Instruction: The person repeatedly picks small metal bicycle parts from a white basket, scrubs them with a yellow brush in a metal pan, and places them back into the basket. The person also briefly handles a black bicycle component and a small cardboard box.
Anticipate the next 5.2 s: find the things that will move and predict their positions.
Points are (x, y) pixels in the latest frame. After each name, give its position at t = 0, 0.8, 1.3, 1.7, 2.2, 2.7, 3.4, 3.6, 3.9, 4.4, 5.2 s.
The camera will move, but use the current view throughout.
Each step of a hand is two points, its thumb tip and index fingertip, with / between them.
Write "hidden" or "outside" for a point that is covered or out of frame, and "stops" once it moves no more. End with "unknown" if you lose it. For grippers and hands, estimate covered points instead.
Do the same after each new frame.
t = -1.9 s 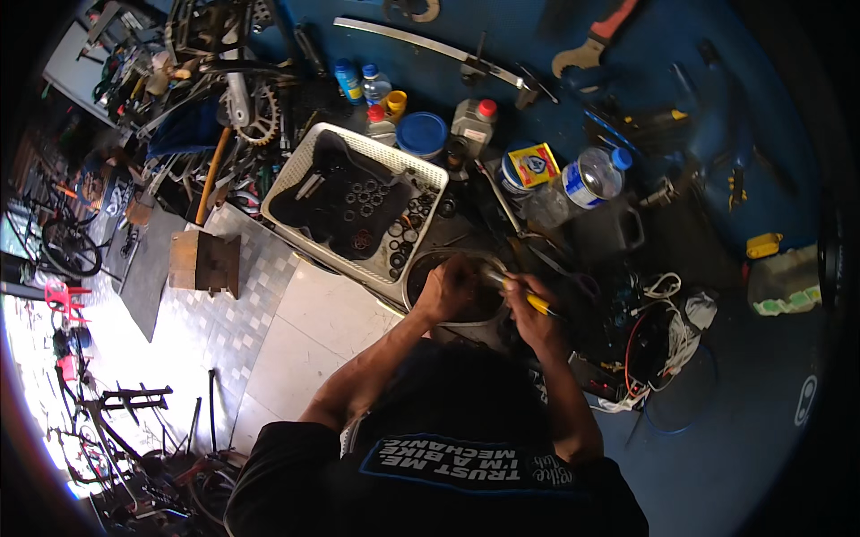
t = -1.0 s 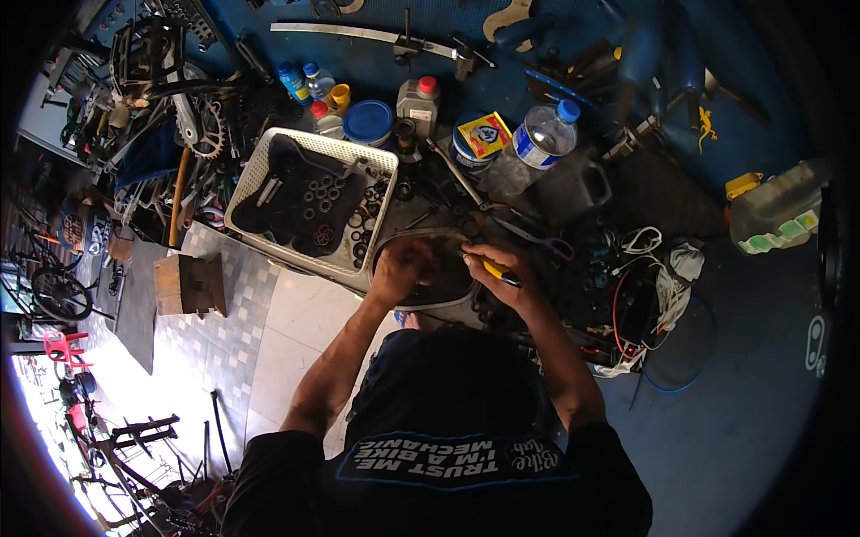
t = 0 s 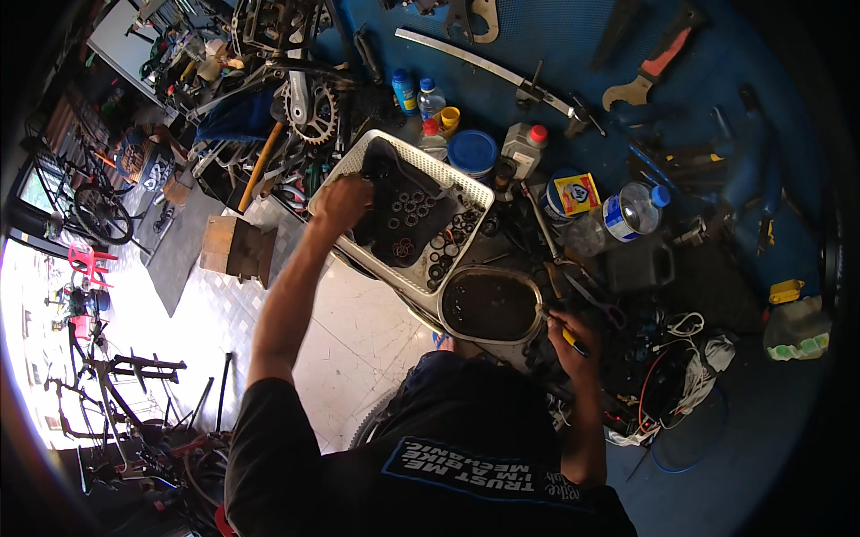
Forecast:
black cylindrical freehub body: (490, 224) (491, 219) (511, 238) (513, 274) (505, 272) (508, 277) (507, 273) (499, 266) (505, 264) stops
left hand: (365, 201)/(365, 199) (480, 225)/(485, 219) (504, 243)/(509, 224) (502, 278)/(505, 272) (496, 290)/(492, 282) (504, 298)/(507, 288) (504, 288)/(496, 285) (495, 269)/(487, 270) (498, 272)/(491, 273) (505, 281)/(498, 264) (490, 259)/(503, 272)
right hand: (551, 323)/(552, 314) (537, 323)/(542, 311) (536, 333)/(542, 319) (526, 335)/(532, 320) (529, 322)/(527, 305) (523, 290)/(526, 288) (520, 290)/(530, 282) (517, 292)/(530, 281) (519, 282)/(537, 277) (526, 277)/(537, 274) (536, 277)/(543, 267)

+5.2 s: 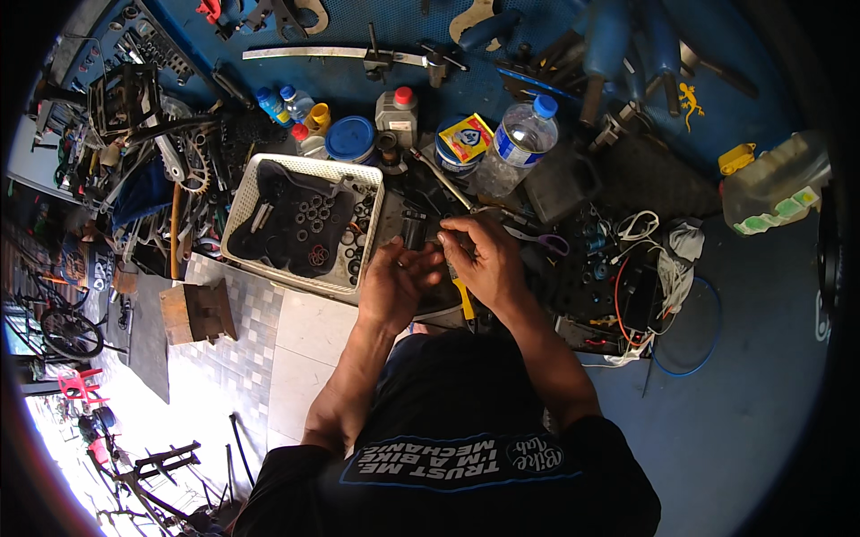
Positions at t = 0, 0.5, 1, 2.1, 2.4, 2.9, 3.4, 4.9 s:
yellow-handled brush: (465, 298) (465, 298) (465, 277) (465, 257) (472, 251) (464, 269) (485, 259) (487, 262)
black cylindrical freehub body: (414, 235) (413, 241) (405, 242) (409, 260) (410, 253) (405, 257) (413, 260) (411, 253)
left hand: (393, 237)/(411, 244) (402, 254)/(417, 233) (412, 259)/(401, 225) (410, 269)/(404, 246) (413, 265)/(403, 241) (412, 268)/(407, 240) (419, 278)/(421, 245) (413, 270)/(412, 239)
right hand: (442, 237)/(445, 225) (440, 248)/(444, 232) (471, 297)/(476, 272) (441, 245)/(445, 253) (448, 236)/(454, 250) (442, 274)/(443, 260) (462, 252)/(461, 244) (462, 256)/(463, 256)

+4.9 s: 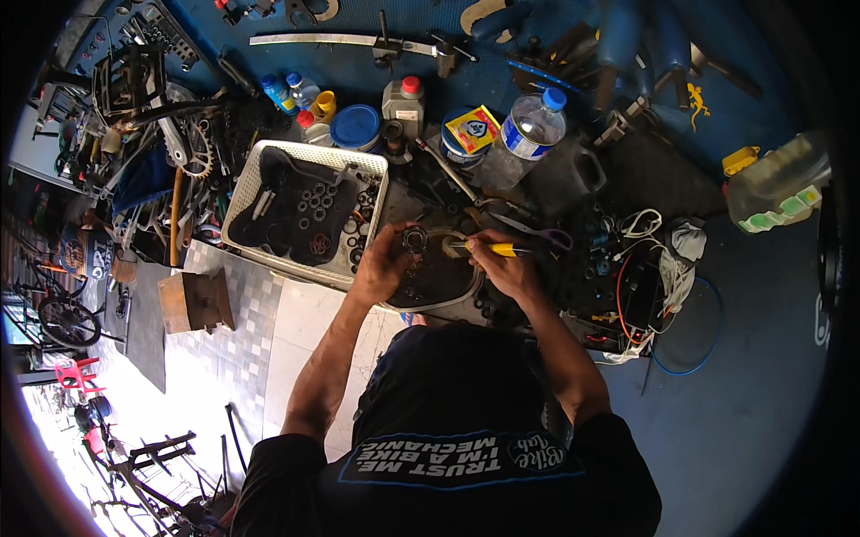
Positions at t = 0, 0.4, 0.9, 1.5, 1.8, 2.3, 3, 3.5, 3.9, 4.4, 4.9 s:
yellow-handled brush: (492, 248) (469, 270) (468, 274) (461, 247) (469, 243) (470, 257) (467, 265) (481, 262) (465, 269) stops
black cylindrical freehub body: (414, 240) (412, 235) (417, 240) (414, 238) (414, 240) (409, 241) (412, 262) (421, 254) (418, 255) stops
left hand: (415, 258)/(415, 226) (423, 254)/(418, 218) (425, 253)/(423, 219) (415, 241)/(415, 224) (413, 241)/(416, 226) (420, 253)/(413, 226) (432, 274)/(421, 242) stops
right hand: (465, 245)/(466, 246) (456, 273)/(454, 253) (457, 273)/(456, 256) (443, 240)/(443, 235) (445, 240)/(447, 237) (452, 254)/(451, 243) (448, 253)/(455, 254) (462, 256)/(471, 255) (448, 256)/(455, 256) (444, 255)/(452, 254) (447, 263)/(454, 257)

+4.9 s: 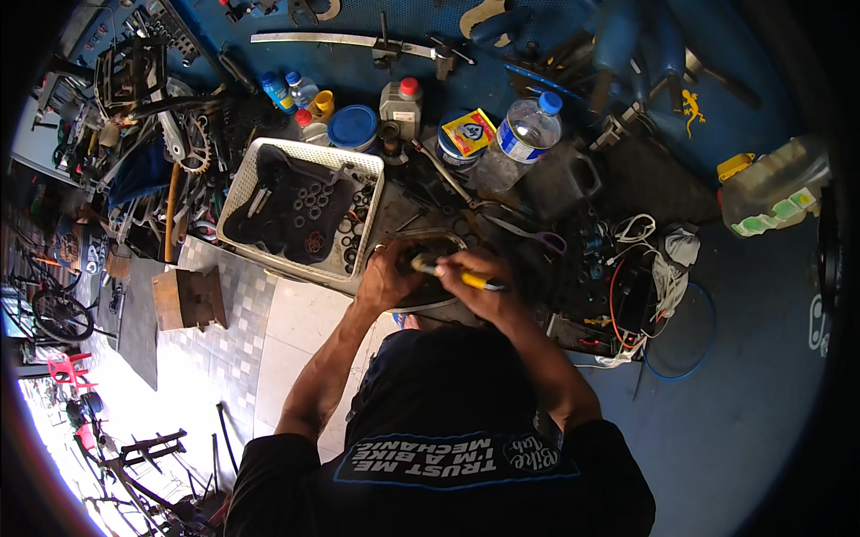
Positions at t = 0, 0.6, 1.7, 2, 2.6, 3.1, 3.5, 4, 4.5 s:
yellow-handled brush: (464, 277) (458, 274) (467, 273) (471, 272) (473, 259) stops
right hand: (442, 266)/(449, 260) (439, 259)/(446, 255) (442, 259)/(449, 253) (453, 266)/(464, 262) (449, 250)/(452, 249) (444, 250)/(450, 246) (451, 259)/(455, 259) (442, 251)/(442, 248) (447, 251)/(449, 246)

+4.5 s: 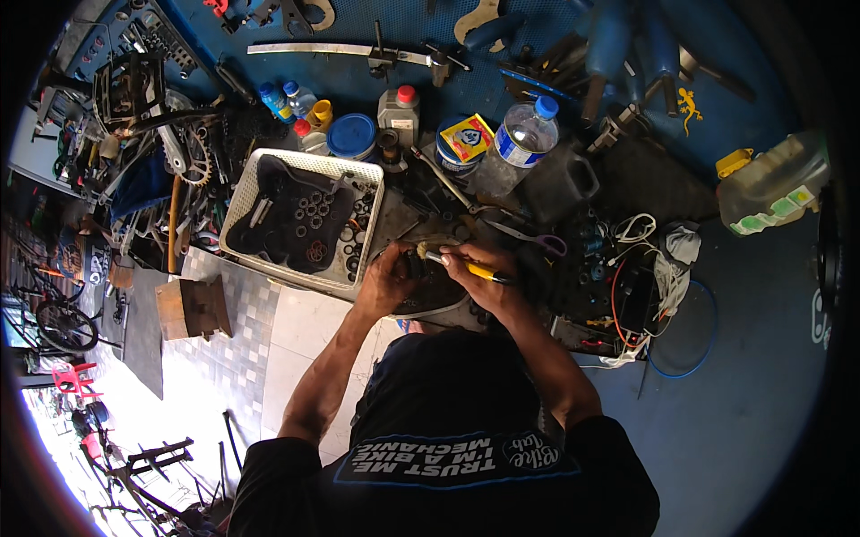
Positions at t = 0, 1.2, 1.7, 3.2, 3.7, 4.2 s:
right hand: (448, 258)/(450, 252) (445, 257)/(453, 257) (438, 267)/(445, 260) stops

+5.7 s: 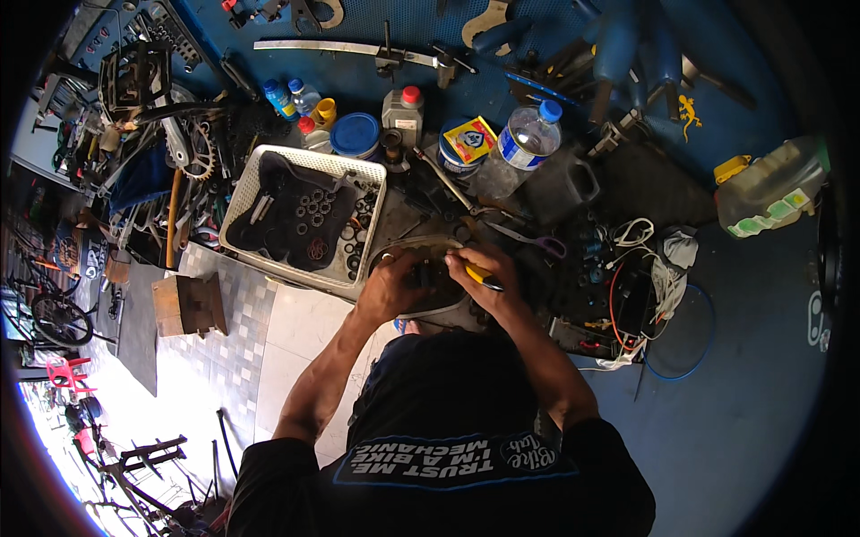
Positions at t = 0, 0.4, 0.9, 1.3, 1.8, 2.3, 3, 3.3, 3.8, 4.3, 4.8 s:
yellow-handled brush: (473, 271) (471, 275) (463, 290) (461, 281) (482, 273) (460, 279) (478, 250) (462, 270) (466, 279) (473, 267) (469, 249)
black cylindrical freehub body: (422, 274) (426, 275) (420, 274) (417, 275) (415, 269) (409, 273) (413, 262) (414, 257) (416, 246) (412, 257) (421, 257)
left hand: (430, 293)/(423, 258) (430, 291)/(425, 254) (433, 293)/(418, 257) (427, 289)/(417, 253) (422, 285)/(415, 254) (419, 279)/(417, 250) (414, 272)/(413, 247) (413, 262)/(407, 245) (423, 262)/(412, 235) (414, 267)/(415, 241) (418, 263)/(423, 240)
right hand: (446, 265)/(451, 258) (447, 266)/(453, 259) (448, 287)/(453, 274) (442, 265)/(447, 263) (455, 267)/(464, 263) (436, 272)/(439, 264) (451, 240)/(461, 250) (437, 255)/(450, 265) (452, 272)/(461, 267) (446, 262)/(452, 250) (460, 235)/(456, 247)

